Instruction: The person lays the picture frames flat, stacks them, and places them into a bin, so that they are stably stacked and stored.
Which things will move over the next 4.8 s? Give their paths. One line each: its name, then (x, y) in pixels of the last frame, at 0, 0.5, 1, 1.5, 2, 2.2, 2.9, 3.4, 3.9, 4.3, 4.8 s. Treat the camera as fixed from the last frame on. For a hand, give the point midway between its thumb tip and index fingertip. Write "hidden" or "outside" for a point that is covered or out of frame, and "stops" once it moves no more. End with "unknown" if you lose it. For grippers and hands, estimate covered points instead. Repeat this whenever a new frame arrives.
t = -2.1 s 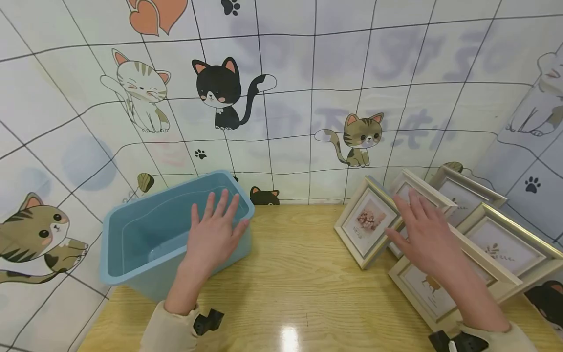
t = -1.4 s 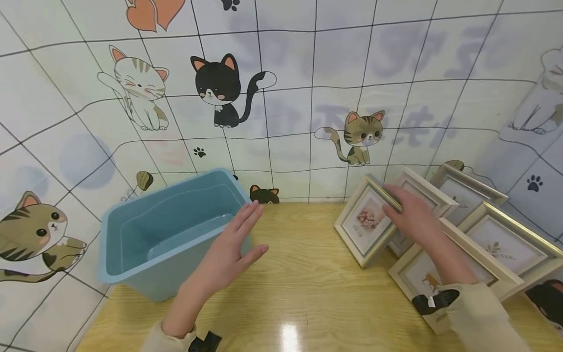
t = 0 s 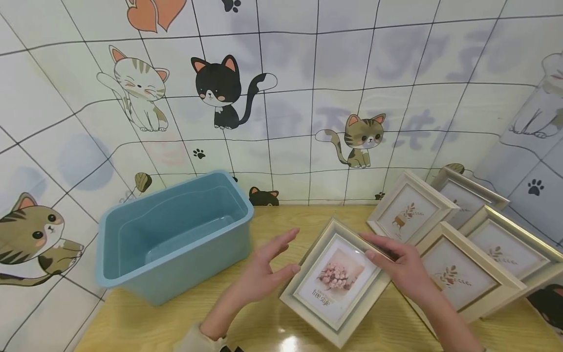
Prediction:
gold picture frame with pink flower photo: (337, 281) (325, 298) (323, 292) (328, 290) (331, 274) (329, 271) (320, 292) (313, 303) stops
left hand: (302, 249) (317, 254) (318, 257) (316, 261) (300, 258) (293, 255) (290, 259) (288, 267) (289, 273) stops
right hand: (368, 244) (359, 257) (363, 256) (368, 256) (375, 247) (376, 249) (366, 280) (358, 304) (356, 314) stops

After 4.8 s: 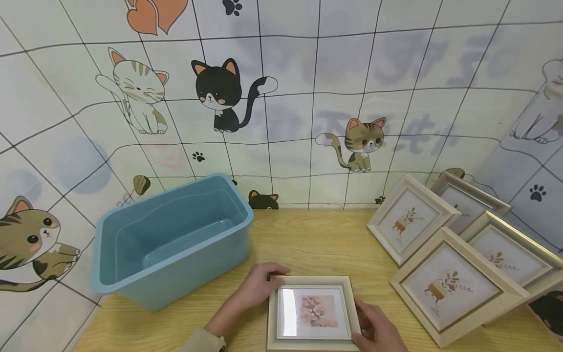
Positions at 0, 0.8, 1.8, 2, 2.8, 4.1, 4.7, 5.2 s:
beige wooden picture frame with plant print: (451, 286) (451, 286) (451, 286) (451, 286) (451, 286) (391, 292) (340, 304) (336, 305)
left hand: (291, 277) (290, 278) (291, 277) (290, 277) (289, 277) (309, 250) (331, 256) (328, 256)
right hand: (358, 319) (356, 320) (393, 293) (428, 277) (483, 247) (430, 255) (375, 261) (372, 263)

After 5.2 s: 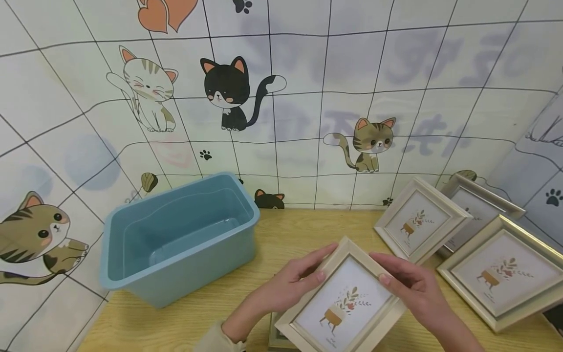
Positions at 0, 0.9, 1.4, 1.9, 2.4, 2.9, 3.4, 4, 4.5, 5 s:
beige wooden picture frame with plant print: (343, 307) (351, 293) (346, 289) (333, 295) (319, 301) (316, 304) stops
left hand: (335, 258) (330, 265) (314, 262) (306, 261) (297, 263) (294, 269) stops
right hand: (381, 266) (393, 260) (394, 263) (376, 280) (363, 294) (358, 300) (359, 301) (360, 303) stops

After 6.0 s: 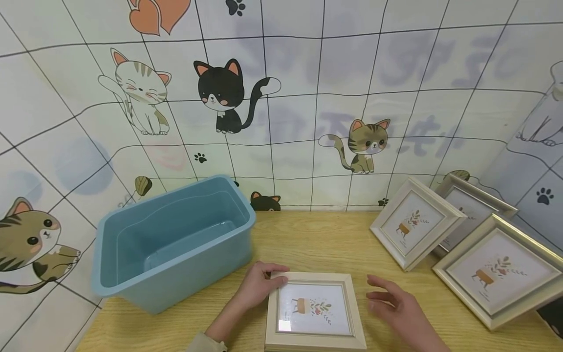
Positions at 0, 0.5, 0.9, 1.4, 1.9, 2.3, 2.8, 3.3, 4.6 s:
white picture frame with plant print: (414, 223) (414, 223) (414, 223) (413, 223) (414, 223) (415, 223) (395, 248) (357, 287) (342, 306)
left hand: (292, 275) (292, 276) (292, 276) (292, 275) (292, 275) (291, 271) (295, 247) (322, 243) (336, 263)
right hand: (372, 289) (431, 226) (454, 188) (435, 192) (439, 197) (450, 201) (439, 221) (397, 253) (381, 268)

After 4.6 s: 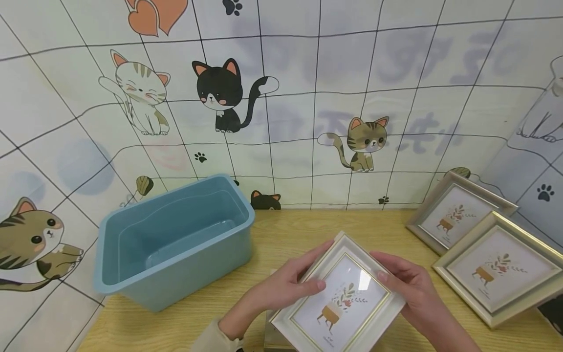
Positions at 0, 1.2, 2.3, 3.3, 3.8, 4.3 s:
white picture frame with plant print: (340, 303) (337, 291) (315, 295) (314, 302) stops
left hand: (333, 261) (310, 270) (292, 260) (292, 266) stops
right hand: (378, 266) (378, 259) (360, 293) (359, 306) stops

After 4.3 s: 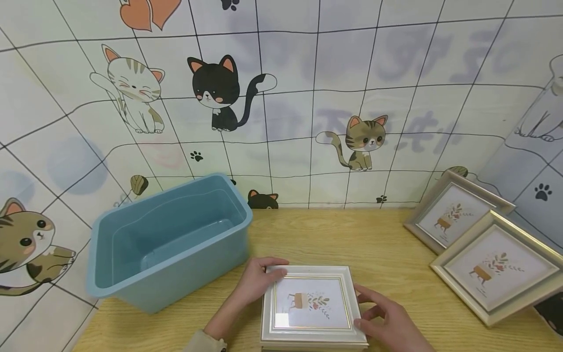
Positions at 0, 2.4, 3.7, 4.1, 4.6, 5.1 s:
shiny gold picture frame with plant print: (498, 267) (498, 267) (463, 267) (406, 275) (359, 302) (338, 313)
left hand: (291, 267) (291, 267) (294, 253) (306, 240) (325, 248) (331, 255)
right hand: (358, 305) (521, 220) (509, 229) (454, 234) (395, 250) (370, 259)

